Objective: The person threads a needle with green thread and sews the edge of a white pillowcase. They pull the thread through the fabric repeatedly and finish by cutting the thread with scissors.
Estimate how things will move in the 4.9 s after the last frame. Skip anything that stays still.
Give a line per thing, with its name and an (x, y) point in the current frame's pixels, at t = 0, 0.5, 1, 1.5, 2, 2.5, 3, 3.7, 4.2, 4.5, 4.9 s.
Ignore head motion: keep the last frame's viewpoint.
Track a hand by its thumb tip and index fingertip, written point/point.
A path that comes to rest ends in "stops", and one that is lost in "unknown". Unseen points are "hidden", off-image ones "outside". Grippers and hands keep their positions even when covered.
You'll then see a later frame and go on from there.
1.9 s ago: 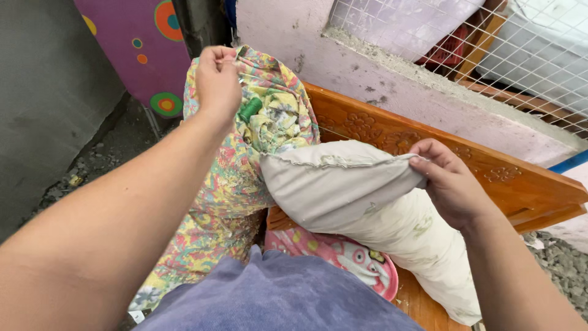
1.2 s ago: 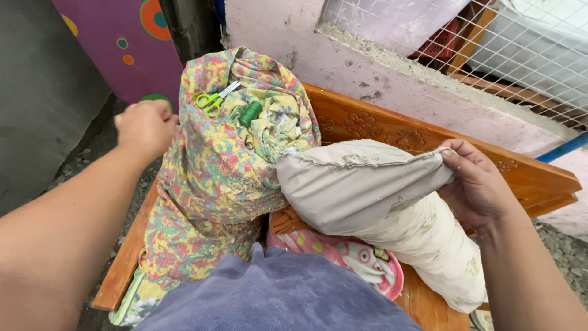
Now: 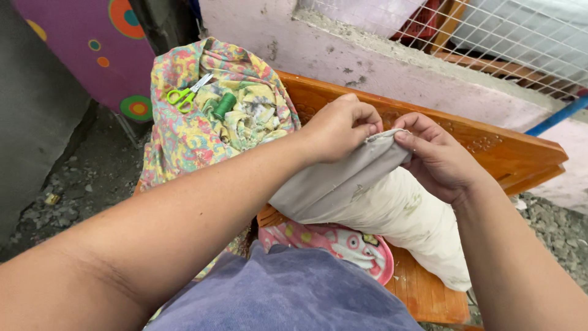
white pillow with grey end: (375, 195) (377, 194) (375, 194) (374, 190) (369, 192) (369, 194) (370, 195) (365, 195) (359, 186) (355, 185) (352, 185)
sewing needle with green thread: hidden (364, 137) (353, 112) (341, 84) (380, 154) (376, 155) (375, 154) (360, 132) (178, 43) hidden hidden
left hand: (373, 130)/(374, 131) (370, 133)/(373, 137) (376, 134)/(379, 124) (344, 80)/(348, 86) (378, 152)/(374, 155) (373, 155)/(373, 159) (376, 152)/(374, 156) (358, 121)/(357, 123) (173, 40)/(175, 42) (140, 88)/(137, 88) (147, 100)/(147, 93)
right hand: (400, 133)/(399, 128) (389, 131)/(385, 127) (387, 130)/(381, 127) (396, 143)/(396, 135) (396, 144)/(398, 135) (395, 148)/(398, 139) (393, 151)/(394, 142) (383, 150)/(387, 134) (402, 131)/(398, 126) (410, 135)/(404, 131) (405, 142)/(405, 138)

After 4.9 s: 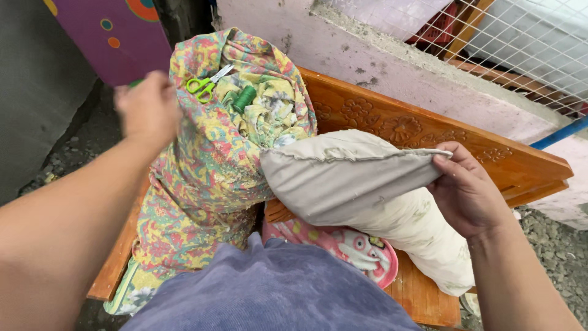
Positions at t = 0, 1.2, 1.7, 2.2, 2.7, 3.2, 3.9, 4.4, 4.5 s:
white pillow with grey end: (379, 196) (390, 206) (391, 208) (391, 209) (390, 210) (387, 212) (388, 208) (385, 206) (383, 205)
left hand: (173, 95)/(173, 88) (396, 148)/(401, 149) (395, 153)/(399, 154) (413, 156)/(412, 150) (422, 156)/(415, 156) (413, 172)/(406, 171) (410, 161)/(405, 165) (410, 141)/(409, 143) (383, 109)/(386, 105)
right hand: (438, 158)/(438, 154) (421, 152)/(414, 150) (418, 154)/(405, 155) (417, 154)/(407, 149) (432, 162)/(432, 154) (432, 162)/(437, 155) (426, 168)/(430, 161) (422, 163)/(431, 153) (417, 162)/(420, 153)

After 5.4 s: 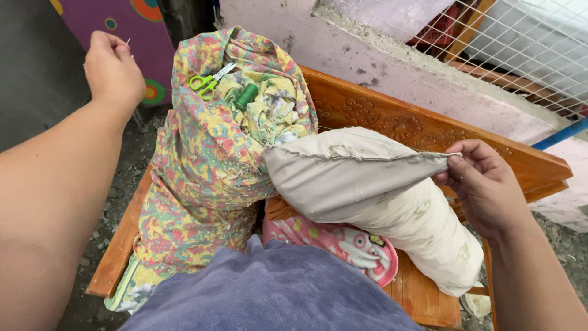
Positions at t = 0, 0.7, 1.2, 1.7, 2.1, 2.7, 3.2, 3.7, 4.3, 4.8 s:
white pillow with grey end: (379, 195) (393, 202) (393, 206) (391, 208) (389, 207) (387, 205) (387, 203) (385, 202) (387, 195) (382, 197)
sewing needle with green thread: (128, 42) (422, 146) hidden hidden hidden hidden hidden hidden (161, 52) (276, 94)
left hand: (123, 45)/(122, 47) (415, 141)/(419, 140) (404, 153)/(407, 153) (417, 153)/(420, 144) (442, 146)/(440, 141) (418, 156)/(408, 157) (424, 150)/(408, 150) (372, 94)/(381, 97) (152, 53)/(153, 54) (304, 96)/(307, 88)
right hand: (455, 157)/(452, 152) (445, 157)/(442, 149) (440, 154)/(434, 149) (431, 151)/(425, 148) (435, 149)/(428, 146) (442, 154)/(441, 149) (430, 164)/(431, 159) (434, 157)/(438, 152) (472, 156)/(471, 154) (455, 152)/(453, 149)

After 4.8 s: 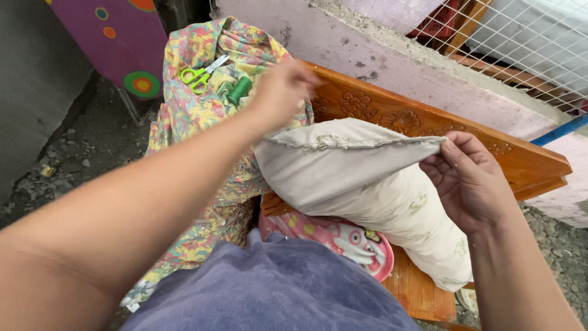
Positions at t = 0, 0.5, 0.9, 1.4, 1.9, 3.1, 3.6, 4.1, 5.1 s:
white pillow with grey end: (375, 188) (388, 196) (384, 197) (382, 196) (381, 196) (379, 195) (376, 193) (379, 186) (378, 196)
sewing needle with green thread: (269, 82) (427, 141) (413, 146) hidden hidden hidden hidden hidden hidden
left hand: (298, 85)/(302, 77) (416, 134)/(419, 135) (412, 139)/(411, 143) (405, 153)/(410, 155) (396, 156)/(402, 152) (398, 153)/(403, 150) (429, 137)/(429, 131) (229, 17)/(230, 9) (426, 145)/(419, 144)
right hand: (449, 142)/(447, 139) (447, 146)/(443, 144) (438, 148)/(433, 144) (428, 153)/(419, 150) (427, 149)/(418, 150) (424, 148)/(417, 149) (423, 143)/(419, 138) (439, 137)/(443, 135) (436, 141)/(448, 136)

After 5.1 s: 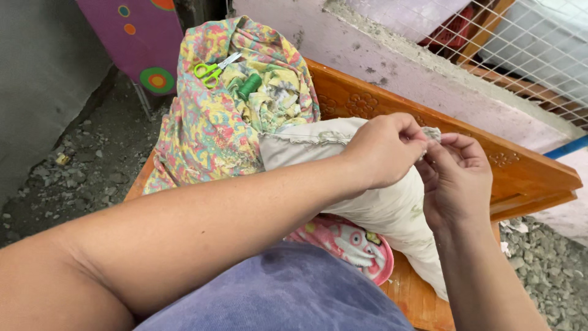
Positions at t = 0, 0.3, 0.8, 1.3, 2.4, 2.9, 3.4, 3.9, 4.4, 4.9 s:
sewing needle with green thread: hidden (420, 153) (421, 154) hidden hidden hidden (437, 139) (421, 140) hidden hidden
left hand: (424, 144)/(418, 144) (416, 143)/(410, 147) (417, 144)/(411, 151) (414, 146)/(408, 153) outside (218, 56)/(218, 41) (425, 132)/(427, 133) (410, 136)/(413, 136) (410, 144)/(414, 140) (425, 125)/(422, 120)
right hand: (435, 141)/(447, 138) (434, 144)/(446, 140) (431, 144)/(442, 145) (419, 153)/(424, 152) (443, 151)/(439, 152) (457, 155)/(449, 152) (440, 153)/(431, 148) (439, 152)/(427, 148) (432, 153)/(422, 150) (426, 145)/(419, 147)

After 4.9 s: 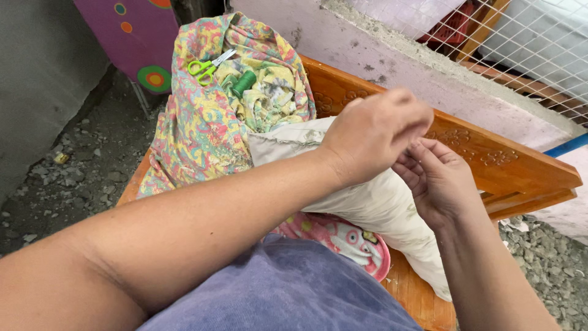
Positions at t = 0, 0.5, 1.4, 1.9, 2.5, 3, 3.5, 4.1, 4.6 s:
white pillow with grey end: (369, 193) (369, 183) (370, 190) (378, 192) (386, 192) (384, 187) (375, 192) (364, 186) (374, 194)
left hand: (416, 122)/(413, 117) (170, 29)/(167, 28) (384, 125)/(384, 124) (419, 142)/(414, 152) (413, 143)/(408, 148) (409, 137)/(402, 138) (260, 42)/(260, 34) (263, 83)/(263, 69) (408, 146)/(411, 145)
right hand: (419, 143)/(413, 145) (455, 139)/(448, 142) (435, 141)/(440, 137) (435, 140)/(441, 137) (424, 148)/(427, 142) (415, 153)/(420, 145) (437, 155)/(436, 152) (436, 158)/(438, 154) (433, 157)/(433, 150)

